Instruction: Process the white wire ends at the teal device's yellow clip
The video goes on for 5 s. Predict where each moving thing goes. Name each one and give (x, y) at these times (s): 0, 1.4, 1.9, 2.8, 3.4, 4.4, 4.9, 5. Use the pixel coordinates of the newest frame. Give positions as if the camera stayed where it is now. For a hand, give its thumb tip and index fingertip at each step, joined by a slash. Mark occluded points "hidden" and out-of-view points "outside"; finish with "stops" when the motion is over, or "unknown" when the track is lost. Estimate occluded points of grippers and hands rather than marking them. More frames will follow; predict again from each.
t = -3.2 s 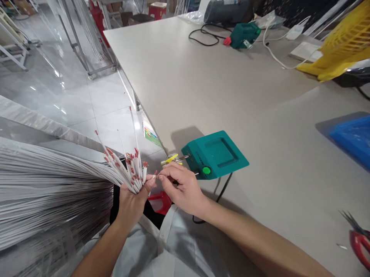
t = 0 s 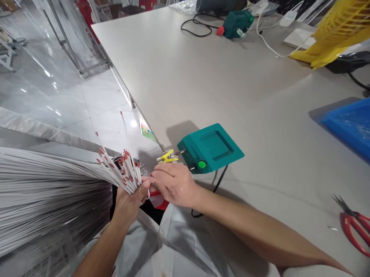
bundle of white wires with red tips: (128, 177) (131, 180) (135, 179) (140, 165) (141, 167) (132, 175) (129, 173) (123, 170)
left hand: (148, 181)/(150, 183) (151, 183)/(152, 182) (154, 181)/(152, 176) (160, 168)/(155, 156) (160, 168)/(159, 163) (153, 175)/(152, 175) (150, 178)/(149, 176) (144, 174)/(145, 172)
right hand: (152, 178)/(152, 182) (154, 183)/(157, 187) (162, 178)/(163, 180) (178, 153)/(177, 159) (171, 164)/(167, 151) (160, 174)/(156, 173) (155, 192)/(151, 189) (154, 204)/(152, 201)

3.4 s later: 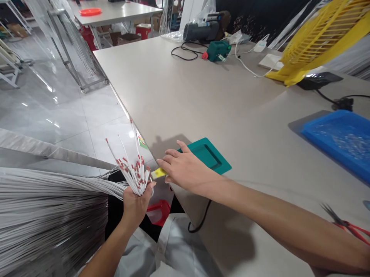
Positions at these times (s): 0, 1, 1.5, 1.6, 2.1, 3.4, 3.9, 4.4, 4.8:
bundle of white wires with red tips: (136, 181) (127, 190) (124, 187) (118, 185) (113, 190) (127, 195) (124, 186) (127, 192) (132, 204)
left hand: (155, 182)/(154, 177) (148, 190)/(146, 190) (145, 192)/(144, 190) (139, 188)/(140, 187) (131, 187)/(135, 190) (146, 197)/(148, 198) (141, 190)/(142, 198) (148, 199)/(145, 199) (148, 204)/(150, 200)
right hand: (165, 177)/(161, 164) (154, 189)/(151, 188) (148, 208)/(145, 205) (147, 220)/(146, 217) (146, 188)/(147, 198) (150, 194)/(146, 201) (155, 200)/(150, 203) (143, 199)/(141, 195) (156, 195)/(162, 205)

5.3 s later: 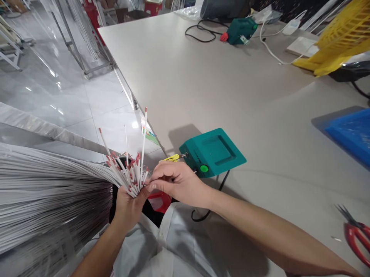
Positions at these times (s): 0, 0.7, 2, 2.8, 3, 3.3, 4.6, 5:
bundle of white wires with red tips: (132, 181) (124, 178) (139, 184) (133, 187) (136, 184) (138, 177) (141, 168) (128, 174)
left hand: (154, 185)/(150, 189) (148, 181)/(145, 183) (154, 187)/(151, 202) (156, 186)/(155, 187) (157, 189)/(154, 193) (155, 183)/(152, 185) (160, 172)/(154, 162) (149, 178)/(149, 177)
right hand: (149, 186)/(150, 186) (148, 178)/(145, 181) (155, 185)/(157, 187) (157, 183)/(160, 189) (159, 185)/(158, 188) (167, 179)/(167, 180) (171, 169)/(164, 146) (160, 179)/(155, 172)

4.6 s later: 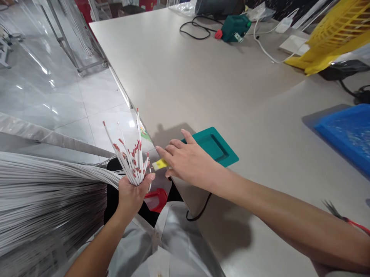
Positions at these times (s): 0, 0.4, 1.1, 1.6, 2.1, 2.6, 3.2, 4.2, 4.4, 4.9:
bundle of white wires with red tips: (134, 170) (120, 177) (124, 177) (110, 178) (104, 181) (116, 182) (131, 183) (122, 183) (116, 183) (114, 186)
left hand: (153, 173)/(147, 163) (142, 180)/(142, 179) (145, 181)/(144, 184) (132, 176)/(134, 176) (126, 176)/(128, 172) (138, 179)/(139, 179) (144, 188)/(146, 189) (141, 188)/(140, 188) (138, 186)/(138, 186) (138, 187)/(139, 188)
right hand: (165, 170)/(158, 147) (152, 182)/(147, 174) (150, 183)/(145, 182) (145, 175)/(148, 185) (148, 178)/(149, 188) (145, 179)/(139, 181) (148, 186)/(150, 189) (142, 184)/(141, 189) (138, 180)/(139, 183) (139, 181)/(138, 186)

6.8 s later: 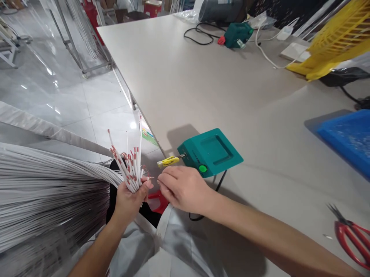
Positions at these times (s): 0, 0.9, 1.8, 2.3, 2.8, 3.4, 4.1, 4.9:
bundle of white wires with red tips: (132, 175) (139, 164) (130, 169) (126, 178) (128, 174) (123, 173) (93, 170) (105, 171)
left hand: (150, 181)/(149, 181) (160, 168)/(153, 157) (151, 172)/(148, 168) (150, 183)/(149, 183) (148, 179)/(145, 169) (142, 177)/(139, 165) (117, 173)/(117, 164) (120, 170)/(123, 171)
right hand: (161, 180)/(160, 179) (177, 155)/(178, 159) (164, 173)/(163, 156) (151, 178)/(148, 183) (158, 188)/(158, 194) (149, 183)/(145, 183) (150, 188)/(141, 182) (133, 191)/(135, 201)

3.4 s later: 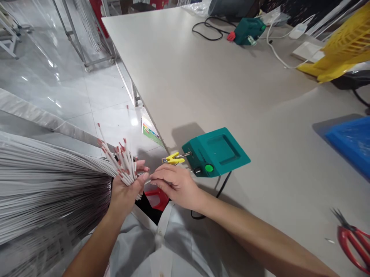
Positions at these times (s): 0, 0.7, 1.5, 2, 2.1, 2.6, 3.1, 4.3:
bundle of white wires with red tips: (127, 169) (97, 165) (109, 166) (126, 169) (125, 168) (127, 170) (133, 173) (105, 165)
left hand: (147, 174)/(143, 162) (121, 168)/(121, 160) (124, 166)/(127, 167) (143, 172)/(144, 168) (144, 173)/(144, 168) (148, 175)/(147, 174) (153, 177)/(154, 180) (126, 166)/(127, 165)
right hand: (153, 180)/(149, 180) (154, 185)/(144, 179) (135, 188)/(138, 197) (146, 181)/(140, 191) (148, 180)/(140, 181) (155, 175)/(149, 172) (157, 168)/(153, 177) (140, 187)/(142, 191)

